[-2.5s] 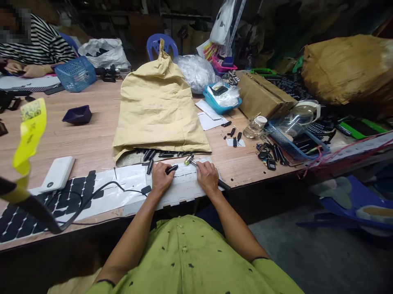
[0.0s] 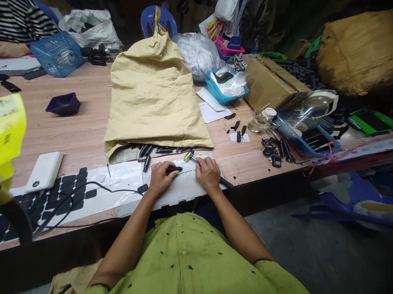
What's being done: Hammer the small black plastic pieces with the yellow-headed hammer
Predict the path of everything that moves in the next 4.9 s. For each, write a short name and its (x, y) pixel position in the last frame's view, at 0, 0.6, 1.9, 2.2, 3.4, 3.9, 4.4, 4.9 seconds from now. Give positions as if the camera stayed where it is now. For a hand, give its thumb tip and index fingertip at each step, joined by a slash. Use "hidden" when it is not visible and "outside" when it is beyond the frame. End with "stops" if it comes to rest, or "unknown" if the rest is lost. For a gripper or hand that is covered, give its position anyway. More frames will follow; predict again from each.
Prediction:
small black plastic piece: (146, 163) (146, 163) (178, 166) (179, 167) (180, 168) hidden hidden hidden
left hand: (176, 170)/(174, 168) (191, 209)/(191, 212) (177, 167)/(179, 164) (180, 167)/(180, 165) (181, 167)/(181, 167) (186, 205)/(190, 205) (177, 169)/(179, 167) (169, 159)/(170, 156)

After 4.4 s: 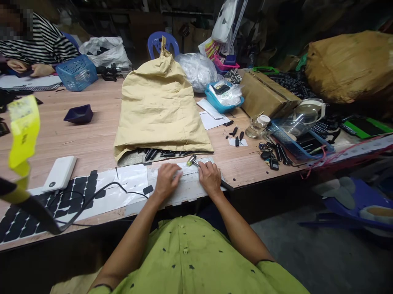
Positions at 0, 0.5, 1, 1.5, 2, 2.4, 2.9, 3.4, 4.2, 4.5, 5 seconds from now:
yellow-headed hammer: (195, 163) (195, 163) (196, 162) (194, 167) (188, 170) (195, 162) stops
small black plastic piece: hidden (172, 161) (180, 171) (181, 170) (180, 170) (182, 171) (182, 169) (184, 205) hidden hidden hidden
small black plastic piece: hidden hidden hidden hidden hidden hidden hidden hidden (152, 153) (153, 153) (181, 169)
left hand: (179, 172)/(182, 171) (172, 164)/(173, 161) (180, 172)/(181, 170) (180, 174)/(182, 169) (181, 173)/(182, 170) (181, 173)/(183, 170) (180, 169)/(182, 169) (190, 209)/(190, 205) (153, 156)/(153, 153) (153, 156)/(151, 157) (180, 172)/(180, 169)
right hand: (200, 168)/(197, 163) (199, 168)/(196, 163) (201, 168)/(196, 163) (198, 172)/(192, 166) (193, 176)/(186, 169) (201, 168)/(196, 162) stops

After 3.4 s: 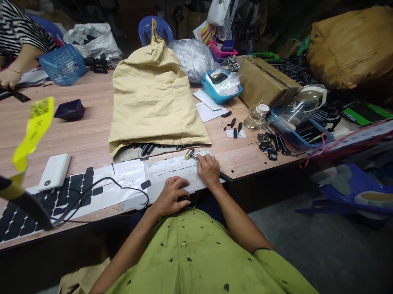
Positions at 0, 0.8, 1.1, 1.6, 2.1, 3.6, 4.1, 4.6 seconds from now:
small black plastic piece: hidden (149, 148) (150, 148) (179, 163) (180, 164) (182, 194) hidden hidden
left hand: (189, 201)/(189, 197) (150, 151)/(150, 149) (150, 151)/(149, 152) (178, 166)/(178, 163) (179, 166)/(180, 163) (184, 195)/(185, 192) (183, 202)/(186, 203) (163, 162)/(163, 161)
right hand: (199, 161)/(195, 156) (198, 161)/(194, 156) (198, 161)/(194, 156) (198, 160)/(195, 155) (195, 167)/(189, 162) (201, 160)/(198, 154) stops

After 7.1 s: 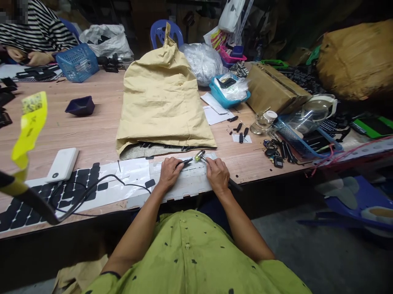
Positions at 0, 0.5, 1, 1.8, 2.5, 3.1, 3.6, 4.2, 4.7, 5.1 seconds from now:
yellow-headed hammer: (203, 159) (204, 159) (203, 159) (201, 159) (200, 161) (201, 160) (201, 159) (201, 161) (195, 164) (190, 166)
small black plastic piece: (185, 162) (185, 161) (185, 199) hidden hidden hidden hidden hidden hidden hidden
left hand: (182, 163)/(184, 164) (180, 162)/(181, 168) (188, 203)/(189, 200) (176, 143)/(179, 142) unknown
right hand: (209, 163)/(204, 158) (208, 164)/(204, 159) (207, 164)/(203, 158) (205, 164)/(202, 159) (204, 166)/(201, 160) (205, 164)/(202, 159) (206, 164)/(203, 159) (205, 167)/(199, 161) (201, 170)/(194, 163) (196, 171)/(189, 165)

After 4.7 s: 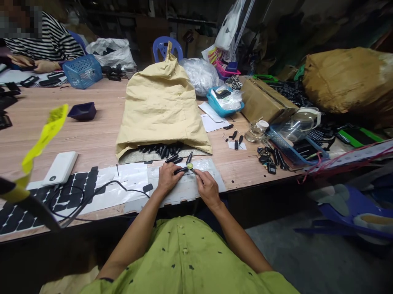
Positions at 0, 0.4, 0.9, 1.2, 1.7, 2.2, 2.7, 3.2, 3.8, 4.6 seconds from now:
yellow-headed hammer: (193, 169) (188, 171) (203, 166) (202, 167) (201, 167) (199, 167) (199, 167) (200, 167) (191, 170) (203, 162)
small black plastic piece: (182, 170) (179, 171) (183, 168) (187, 195) hidden hidden hidden hidden hidden hidden
small black plastic piece: (189, 158) (189, 158) (189, 158) (189, 158) (189, 158) (187, 158) (177, 169) (178, 171) (179, 170) (182, 169)
left hand: (182, 171)/(182, 169) (182, 171)/(183, 170) (180, 168)/(182, 170) (187, 195)/(187, 193) (189, 216)/(190, 210) (188, 162)/(187, 161) (173, 173)/(174, 170) (175, 175)/(176, 171) (179, 172)/(181, 169) (180, 172)/(181, 170)
right hand: (199, 175)/(192, 169) (194, 176)/(187, 171) (208, 172)/(204, 166) (207, 172)/(203, 166) (206, 172)/(202, 166) (204, 171)/(200, 166) (203, 172)/(200, 167) (206, 172)/(203, 167) (196, 175)/(190, 170) (208, 167)/(203, 162)

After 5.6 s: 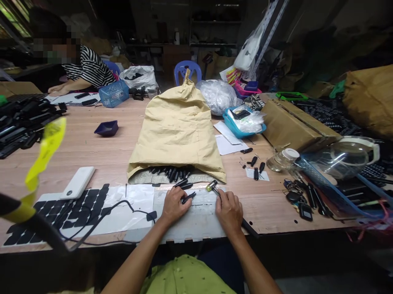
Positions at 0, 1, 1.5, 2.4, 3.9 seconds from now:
yellow-headed hammer: (215, 190) (217, 189) (215, 187) (214, 186) (205, 190)
small black plastic piece: (189, 197) (178, 155) hidden hidden hidden
small black plastic piece: (186, 186) (186, 186) (186, 186) (189, 184) (190, 194)
left hand: (188, 198)/(186, 200) (173, 154)/(169, 153) (198, 253)/(197, 254) (185, 184)/(187, 184) (190, 194)/(192, 191)
right hand: (220, 196)/(217, 190) (221, 194)/(218, 189) (220, 193)/(217, 187) (218, 192)/(215, 187) (208, 198)/(203, 191)

